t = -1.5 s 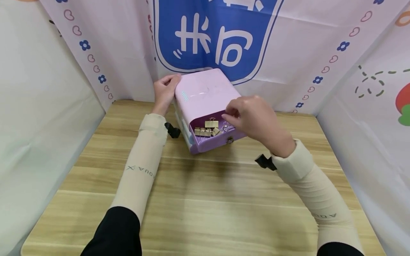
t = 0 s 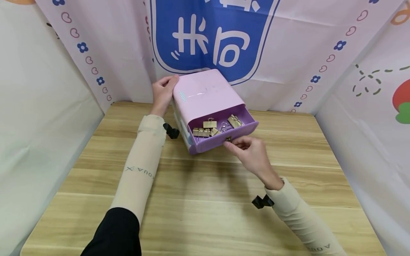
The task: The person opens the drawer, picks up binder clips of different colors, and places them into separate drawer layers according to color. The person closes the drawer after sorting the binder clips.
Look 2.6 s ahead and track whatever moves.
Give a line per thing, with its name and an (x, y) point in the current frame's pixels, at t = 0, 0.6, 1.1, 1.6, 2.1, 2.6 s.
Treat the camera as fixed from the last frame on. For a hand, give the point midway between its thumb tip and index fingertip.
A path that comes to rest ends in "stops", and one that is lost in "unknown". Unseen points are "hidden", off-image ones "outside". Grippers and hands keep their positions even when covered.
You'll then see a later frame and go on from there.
purple drawer with gold binder clips: (224, 133) (223, 129) (219, 125) (217, 120) stops
right hand: (222, 146) (225, 137) (220, 130) (217, 123) stops

